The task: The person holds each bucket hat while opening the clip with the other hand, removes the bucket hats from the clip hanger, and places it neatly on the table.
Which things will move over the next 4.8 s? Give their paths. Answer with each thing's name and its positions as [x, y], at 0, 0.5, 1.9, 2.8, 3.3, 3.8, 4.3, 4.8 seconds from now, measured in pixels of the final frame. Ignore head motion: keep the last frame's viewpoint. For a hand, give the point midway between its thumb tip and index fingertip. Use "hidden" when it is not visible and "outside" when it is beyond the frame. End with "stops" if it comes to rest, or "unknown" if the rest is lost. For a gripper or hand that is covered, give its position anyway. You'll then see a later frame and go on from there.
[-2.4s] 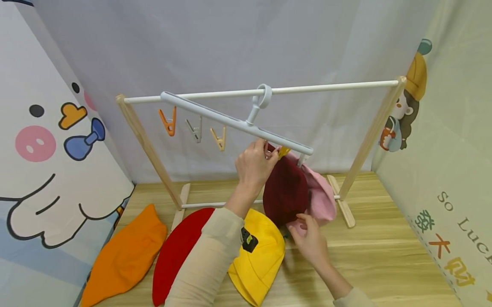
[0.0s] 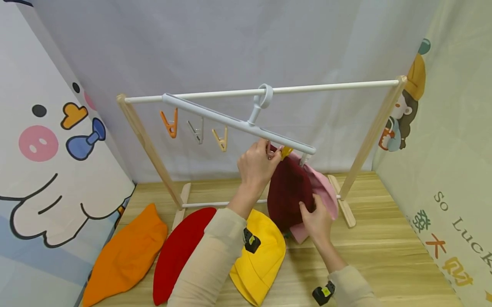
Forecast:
maroon bucket hat: [290, 192] [299, 195] [313, 197] [310, 201] [307, 203] [305, 204] [302, 205] [300, 208]
left hand: [269, 151] [271, 151] [271, 149] [270, 153] [274, 157] [281, 158] [286, 159] [287, 159]
right hand: [298, 196] [311, 194] [324, 195] [318, 200] [315, 202] [312, 204] [308, 207] [305, 209]

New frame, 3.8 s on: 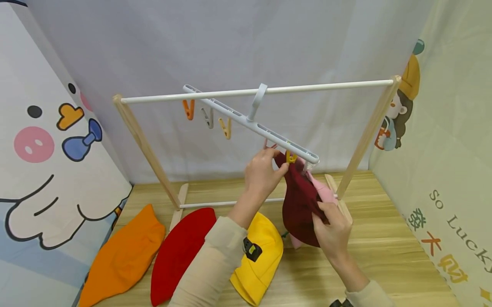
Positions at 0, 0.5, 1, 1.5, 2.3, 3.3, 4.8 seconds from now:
maroon bucket hat: [301, 203] [298, 204] [296, 207] [293, 209] stops
right hand: [308, 203] [304, 206] [301, 208] [297, 212] [297, 211] [303, 211] [304, 210]

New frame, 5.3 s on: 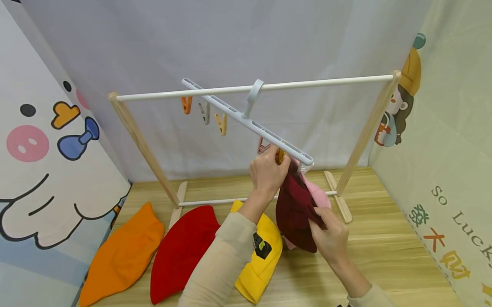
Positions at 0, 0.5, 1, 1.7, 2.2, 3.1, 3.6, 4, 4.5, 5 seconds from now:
maroon bucket hat: [295, 210] [298, 211] [299, 219] [306, 221] [308, 224] [305, 235] [307, 241] stops
light blue clip hanger: [246, 119] [243, 120] [234, 120] [226, 124] [222, 124] [222, 124] stops
left hand: [276, 157] [276, 154] [270, 152] [266, 149] [266, 149] [267, 148] [267, 148] [268, 148] stops
right hand: [305, 209] [307, 210] [310, 214] [316, 210] [318, 209] [316, 217] [316, 223] [319, 225] stops

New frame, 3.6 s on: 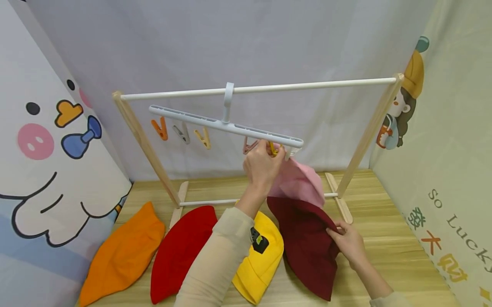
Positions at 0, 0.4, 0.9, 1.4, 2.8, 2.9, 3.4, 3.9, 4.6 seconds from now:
left hand: [270, 149] [271, 149] [274, 149] [274, 148] [277, 145] stops
right hand: [318, 224] [321, 226] [323, 227] [323, 225] [323, 221] [323, 220] [321, 213] [322, 199] [319, 183]

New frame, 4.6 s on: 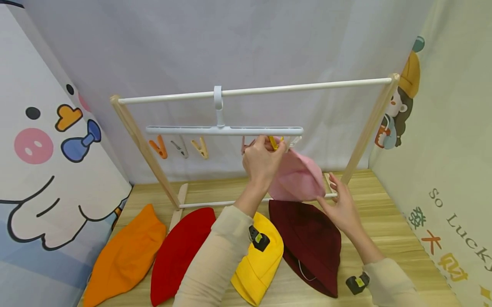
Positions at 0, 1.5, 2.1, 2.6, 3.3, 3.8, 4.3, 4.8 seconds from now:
pink bucket hat: [297, 177] [296, 178] [300, 177] [303, 177] [310, 176] [313, 177] [317, 179] [320, 192]
left hand: [273, 144] [273, 148] [275, 145] [273, 143] [270, 150] [271, 157] [276, 158] [282, 159]
right hand: [317, 183] [306, 180] [311, 175] [315, 176] [323, 175] [326, 175] [330, 172] [330, 181]

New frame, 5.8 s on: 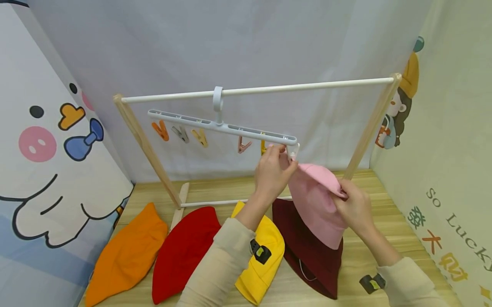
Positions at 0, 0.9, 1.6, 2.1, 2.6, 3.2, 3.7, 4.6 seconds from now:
pink bucket hat: [319, 201] [315, 209] [305, 215] [303, 218] [302, 220] [303, 220] [304, 219] [308, 219]
right hand: [326, 188] [322, 199] [310, 210] [309, 213] [305, 218] [310, 217] [311, 216] [316, 213]

